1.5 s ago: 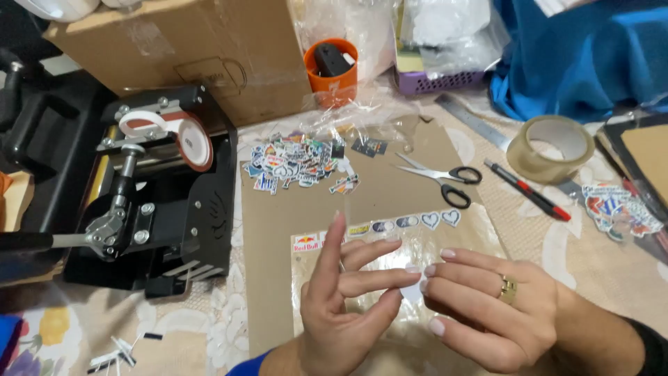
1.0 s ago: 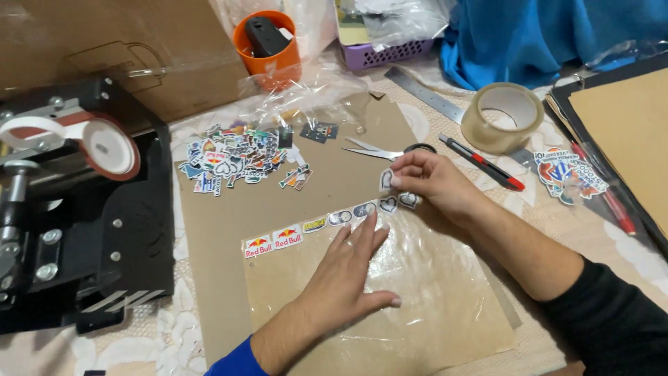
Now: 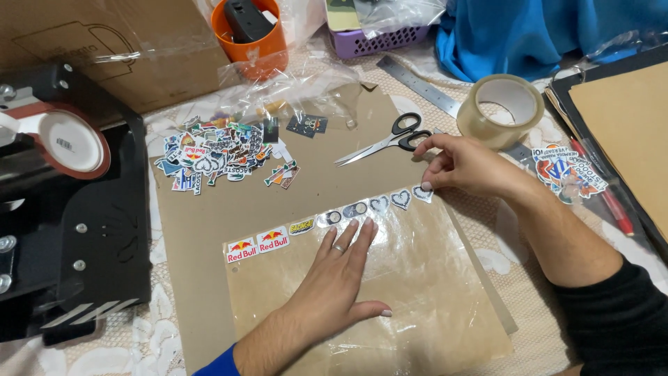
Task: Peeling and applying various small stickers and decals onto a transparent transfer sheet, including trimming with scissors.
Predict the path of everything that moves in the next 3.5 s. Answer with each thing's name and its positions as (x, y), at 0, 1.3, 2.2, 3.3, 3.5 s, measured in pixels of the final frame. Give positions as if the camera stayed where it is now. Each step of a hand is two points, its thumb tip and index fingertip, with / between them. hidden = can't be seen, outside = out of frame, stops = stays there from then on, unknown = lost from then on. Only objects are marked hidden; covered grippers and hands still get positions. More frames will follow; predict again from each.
black-handled scissors: (386, 142) (376, 146) (319, 321) (319, 234) (326, 232)
short clear tape strip: hidden (339, 232) (283, 266) (226, 227) (231, 226)
left hand: (390, 315)/(371, 224) (322, 239)/(332, 228) (269, 279)/(278, 255) (226, 251)/(248, 230) (243, 246)/(251, 225)
right hand: (423, 185)/(416, 162) (420, 139)/(388, 136) (317, 353)/(335, 300) (328, 236)/(353, 225) (330, 236)/(355, 220)

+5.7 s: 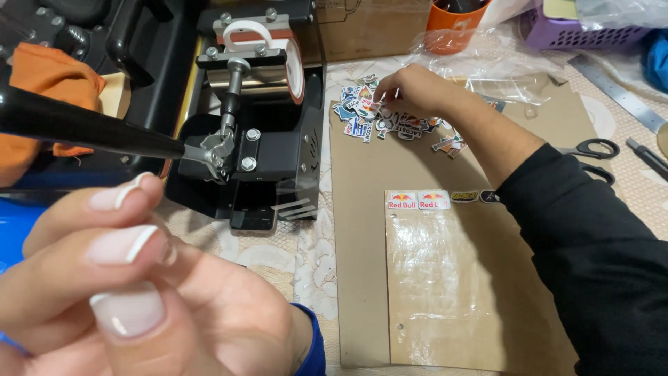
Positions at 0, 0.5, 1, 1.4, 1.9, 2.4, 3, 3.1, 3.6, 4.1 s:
black and white heart sticker: hidden (434, 108) (483, 183) (660, 331) outside outside outside outside (624, 265) (431, 215)
right hand: (387, 112)/(379, 107) (431, 111)/(434, 104) (471, 187)/(476, 182) (591, 317)/(562, 298) (652, 329)/(607, 308) (622, 310)/(594, 295) (646, 314)/(603, 289) (620, 304)/(602, 282) (577, 271)/(587, 252) (431, 217)/(429, 208)

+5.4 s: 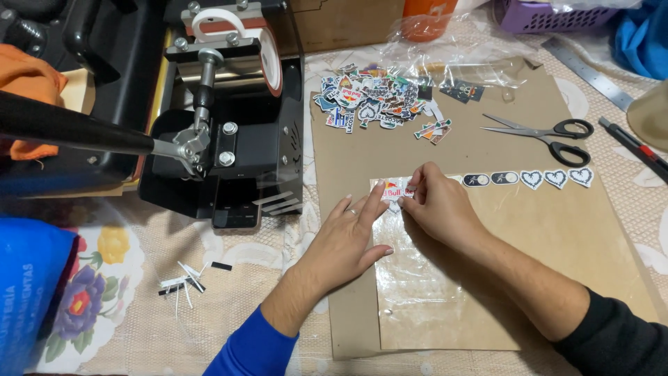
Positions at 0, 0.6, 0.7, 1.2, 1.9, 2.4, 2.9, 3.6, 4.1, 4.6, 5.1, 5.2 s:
black and white heart sticker: (367, 112) (367, 112) (367, 112) (367, 112) (369, 108) (465, 229) (472, 207) (472, 211) (470, 206) (416, 203) stops
left hand: (391, 250)/(381, 181) (377, 238)/(384, 196) (377, 238)/(384, 197) (374, 226)/(358, 176) (363, 214)/(359, 188) (448, 239)/(451, 228) (457, 220)/(458, 214) (461, 221)/(463, 213) (455, 216)/(460, 212) (407, 236)/(401, 208) (411, 240)/(406, 206) (413, 242)/(407, 206)
right hand: (404, 204)/(414, 189) (403, 195)/(393, 199) (402, 196)/(392, 199) (400, 172)/(393, 170) (377, 111)/(365, 87) (498, 265)/(488, 252) (501, 225)/(494, 215) (492, 222)/(486, 218) (491, 231)/(488, 219) (428, 202)/(427, 188) (426, 201)/(433, 179) (426, 202)/(433, 178)

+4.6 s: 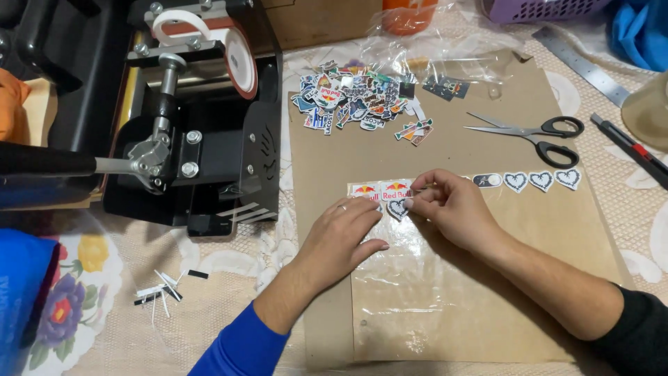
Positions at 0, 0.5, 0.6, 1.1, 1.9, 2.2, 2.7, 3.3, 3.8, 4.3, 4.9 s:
narrow clear tape strip: hidden hidden hidden hidden (227, 198) (227, 185) (237, 193) (527, 184) (516, 173) (543, 213) (577, 216)
left hand: (386, 243)/(381, 214) (391, 247)/(387, 211) (393, 249)/(388, 211) (393, 249)/(388, 210) (207, 198)/(215, 211) (204, 183)/(221, 187) (225, 199)/(226, 211) (497, 188)/(478, 196) (481, 167)/(469, 171) (529, 249)/(563, 264) (538, 233)/(524, 229)
right hand: (410, 207)/(409, 192) (408, 206)/(415, 182) (407, 207)/(416, 181) (402, 210)/(412, 186) (422, 210)/(427, 200) (427, 217)/(429, 204) (441, 210)/(443, 204) (551, 210)/(558, 167) (574, 180)/(584, 184) (563, 217)/(568, 225) (572, 238)/(580, 229)

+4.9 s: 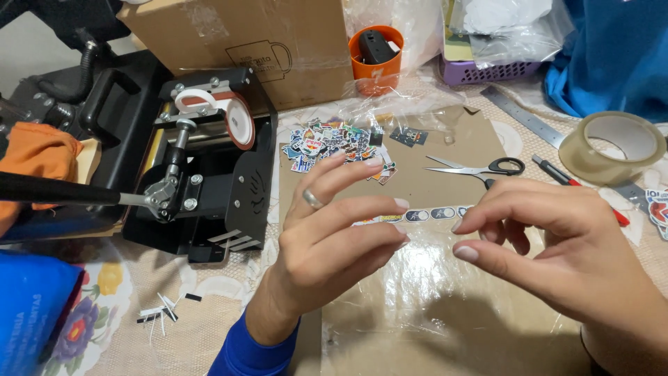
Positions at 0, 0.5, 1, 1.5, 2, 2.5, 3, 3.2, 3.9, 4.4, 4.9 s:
narrow clear tape strip: (428, 226) (429, 218) (427, 214) (435, 215) (435, 213) (426, 213) (435, 215) (431, 217) (430, 216) (430, 213) (424, 207)
left hand: (402, 238)/(397, 237) (403, 224)/(386, 204) (399, 222)/(401, 214) (392, 221)/(404, 220) (409, 226)/(403, 216) (392, 209)/(378, 174) (410, 221)/(409, 214) (401, 214)/(404, 212) (420, 230)/(419, 211) (419, 227)/(412, 214) (409, 215)/(405, 201)
right hand: (455, 248)/(461, 241) (448, 245)/(460, 229) (457, 209)/(459, 216) (491, 234)/(465, 218) (481, 226)/(467, 213) (461, 216)/(468, 209) (457, 218)/(474, 224) (452, 220)/(468, 225) (448, 223)/(453, 229) (451, 216)/(447, 223) (450, 219)/(447, 205)

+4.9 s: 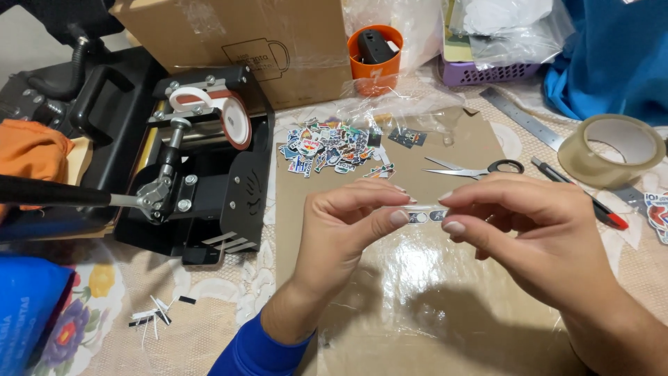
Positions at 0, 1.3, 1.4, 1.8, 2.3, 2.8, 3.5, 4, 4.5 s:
black-handled scissors: (478, 173) (480, 176) (478, 175) (480, 153) (402, 229) (393, 227) (399, 219) (383, 205) (394, 205)
narrow clear tape strip: (424, 209) (372, 169) (355, 172) (336, 164) (380, 176) (373, 174) (372, 160) (349, 165) (349, 173)
left hand: (409, 217)/(405, 203) (353, 188)/(352, 176) (335, 183)/(334, 176) (311, 180)/(312, 160) (354, 182)/(355, 178) (358, 178)/(359, 176) (361, 177)/(362, 162) (347, 172)/(317, 151) (341, 176)/(293, 139)
right hand: (450, 222)/(447, 207) (515, 182)/(482, 169) (519, 178)/(482, 170) (512, 174)/(499, 157) (387, 263)/(406, 237) (386, 266)/(401, 239) (389, 239)/(413, 237) (411, 207)/(427, 195) (429, 208)/(427, 187)

